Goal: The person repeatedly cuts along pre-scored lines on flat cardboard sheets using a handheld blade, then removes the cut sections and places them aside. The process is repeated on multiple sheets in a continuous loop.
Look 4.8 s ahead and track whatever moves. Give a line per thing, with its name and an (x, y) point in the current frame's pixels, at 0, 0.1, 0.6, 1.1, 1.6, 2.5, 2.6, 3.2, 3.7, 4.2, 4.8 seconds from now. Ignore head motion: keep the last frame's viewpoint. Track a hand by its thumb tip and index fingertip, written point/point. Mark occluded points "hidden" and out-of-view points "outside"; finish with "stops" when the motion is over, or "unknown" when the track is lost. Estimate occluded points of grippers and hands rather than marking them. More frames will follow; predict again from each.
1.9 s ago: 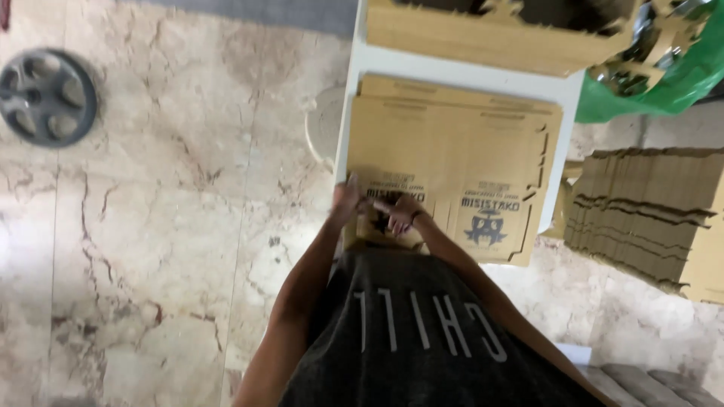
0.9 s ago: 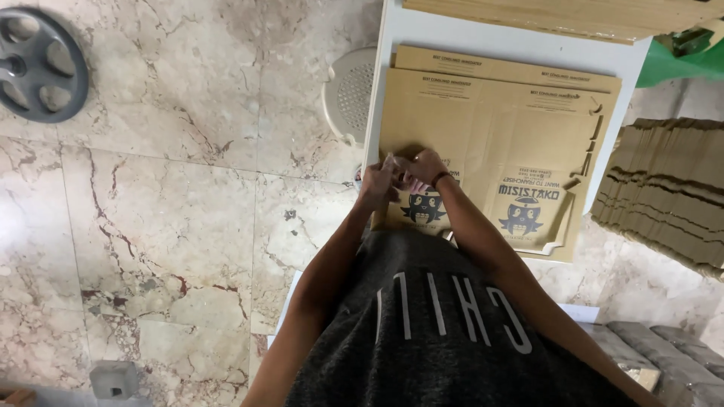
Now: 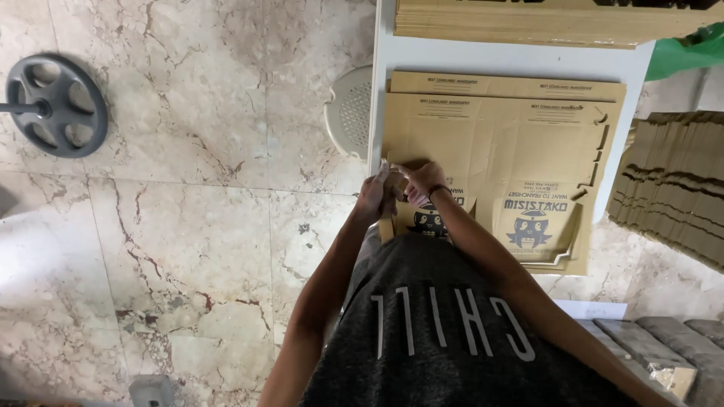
large die-cut printed cardboard sheet: (493, 181) (494, 178) (498, 179) (485, 176) (486, 182) (493, 171) (491, 170) (494, 165) (500, 163) (490, 160) (495, 155)
left hand: (384, 166)/(398, 183) (387, 170)/(399, 186) (419, 170)/(429, 197) (411, 197)/(406, 199) (408, 225)/(420, 237) (397, 241)/(405, 238) (399, 239)/(407, 235) (504, 192)/(526, 163) (505, 173)/(512, 136) (471, 174)/(466, 125) (464, 184)/(461, 137)
right hand: (392, 173)/(402, 195) (389, 176)/(404, 195) (397, 162)/(402, 165) (440, 177)/(437, 179) (496, 224)/(493, 210) (487, 212)/(493, 231) (484, 209)/(480, 214) (478, 211)/(471, 216) (486, 203)/(467, 211) (475, 197)/(466, 214) (484, 193)/(471, 207)

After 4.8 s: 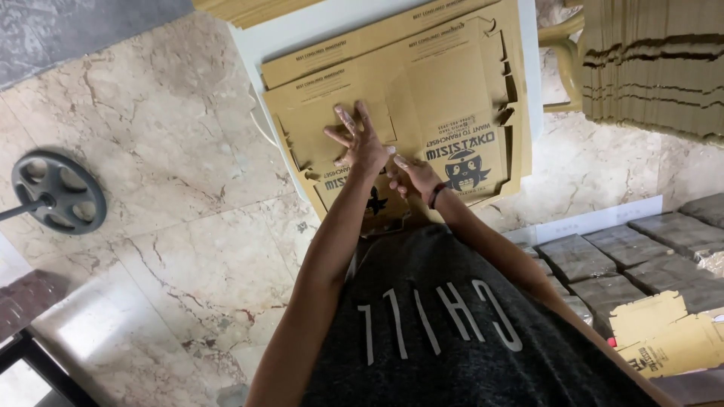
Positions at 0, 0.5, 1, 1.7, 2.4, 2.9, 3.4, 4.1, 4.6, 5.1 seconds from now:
large die-cut printed cardboard sheet: (396, 115) (401, 120) (393, 125) (396, 133) (393, 137) (390, 124) (388, 116) (396, 132) (395, 133) (374, 178)
left hand: (383, 153)/(357, 109) (373, 153)/(359, 113) (382, 157)/(379, 147) (422, 141)/(416, 157) (412, 141)/(412, 151) (389, 139)/(406, 149) (406, 131)/(421, 146) (415, 197)/(402, 204) (328, 102)/(318, 79) (295, 216)/(287, 202)
right hand: (393, 160)/(391, 176) (408, 161)/(401, 186) (395, 181)/(411, 186) (413, 148)/(430, 166) (395, 146)/(423, 153) (405, 140)/(425, 159) (388, 113)/(387, 114) (523, 181)/(515, 196) (394, 219)/(394, 218) (415, 234)/(422, 218)

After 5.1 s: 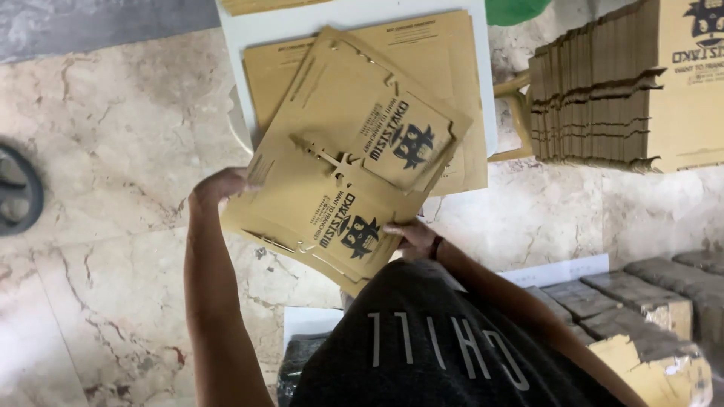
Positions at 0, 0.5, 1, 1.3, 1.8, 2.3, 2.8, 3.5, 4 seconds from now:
large die-cut printed cardboard sheet: (343, 165) (366, 168) (368, 155) (361, 146) (351, 130) (357, 125) (353, 123) (357, 130) (362, 130)
left hand: (257, 186)/(252, 178) (353, 263)/(351, 251) (399, 246)/(409, 233) (284, 239)/(260, 251) (449, 180)/(426, 135) (452, 176)/(431, 126) (435, 180)/(434, 127) (447, 191)/(442, 139) (446, 191)/(444, 140)
right hand: (378, 227)/(387, 219) (421, 143)/(427, 125) (488, 203)/(482, 199) (467, 204)/(474, 200) (452, 189)/(466, 184) (462, 192)/(459, 188) (462, 192)/(461, 184) (453, 182)/(458, 203) (464, 183)/(459, 203)

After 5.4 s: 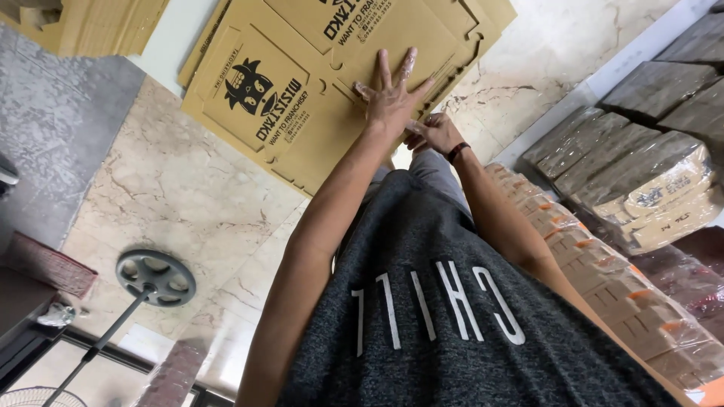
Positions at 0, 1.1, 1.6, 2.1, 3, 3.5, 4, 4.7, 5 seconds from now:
large die-cut printed cardboard sheet: (334, 77) (334, 73) (338, 68) (337, 69) (339, 70) (342, 56) (358, 47) (322, 60) (313, 75)
left hand: (402, 115)/(432, 77) (383, 96)/(424, 64) (386, 100)/(424, 62) (378, 93)/(424, 62) (383, 78)/(418, 25) (456, 76)/(436, 38) (467, 54)/(452, 66) (436, 88)/(422, 101) (429, 105)/(416, 114)
right hand: (404, 122)/(406, 137) (401, 115)/(398, 129) (398, 114)/(405, 127) (399, 112)/(400, 124) (403, 108)/(413, 135) (503, 6)/(481, 27) (494, 19)/(487, 26) (437, 8)/(446, 17) outside

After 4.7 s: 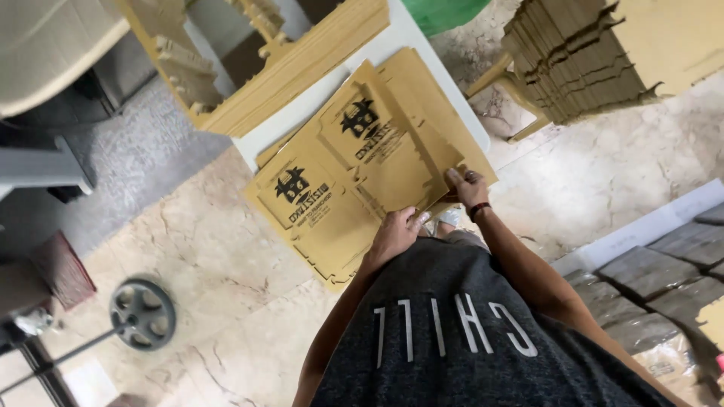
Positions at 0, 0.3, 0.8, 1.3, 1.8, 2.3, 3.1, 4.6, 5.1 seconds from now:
large die-cut printed cardboard sheet: (356, 181) (346, 188) (337, 189) (355, 177) (358, 183) (355, 186) (372, 196) (368, 179) (369, 177)
printed cardboard box blank: (398, 147) (429, 140) (625, 112) outside outside outside hidden hidden hidden
left hand: (425, 218)/(415, 224) (417, 227)/(408, 231) (456, 223)/(445, 222) (449, 205)/(452, 205) (447, 214)/(447, 211) (447, 213)/(447, 213) (386, 246)/(371, 206) (408, 232)/(383, 197) (409, 233)/(380, 195)
right hand: (441, 171)/(449, 177) (481, 156)/(488, 163) outside outside outside (676, 98)/(667, 107) (404, 239)/(405, 240) (425, 228)/(417, 230) (428, 227)/(420, 226)

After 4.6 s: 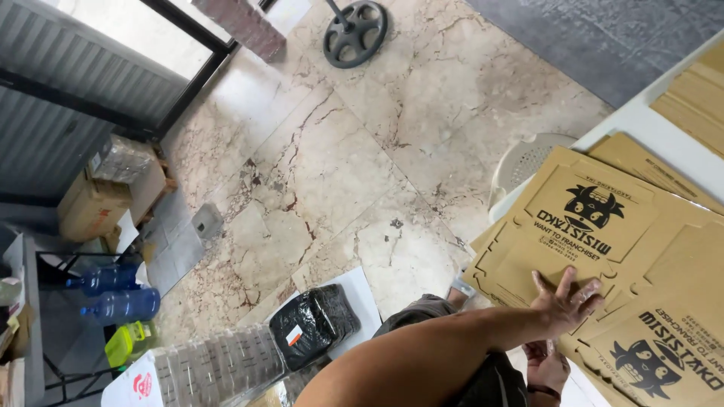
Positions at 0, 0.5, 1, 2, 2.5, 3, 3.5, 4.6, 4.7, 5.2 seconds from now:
large die-cut printed cardboard sheet: (617, 277) (619, 278) (619, 282) (619, 272) (622, 272) (632, 273) (636, 270) (637, 281) (638, 278) (632, 280)
left hand: (556, 334)/(605, 304) (556, 336)/(608, 302) (560, 331)/(608, 303) (551, 309)/(618, 288) (562, 311)/(614, 285) (564, 296)/(617, 289) (551, 295)/(608, 285) (499, 301)/(512, 281) (501, 307)/(516, 281) (499, 289)/(507, 249)
right hand: (548, 343)/(542, 332) (550, 346)/(547, 335) (535, 342)/(535, 340) (537, 324)/(538, 323) (579, 322)/(559, 325) (587, 319)/(565, 324) (580, 321)/(570, 320) (596, 326)/(581, 328) (597, 325)/(582, 327) (593, 329)/(573, 337)

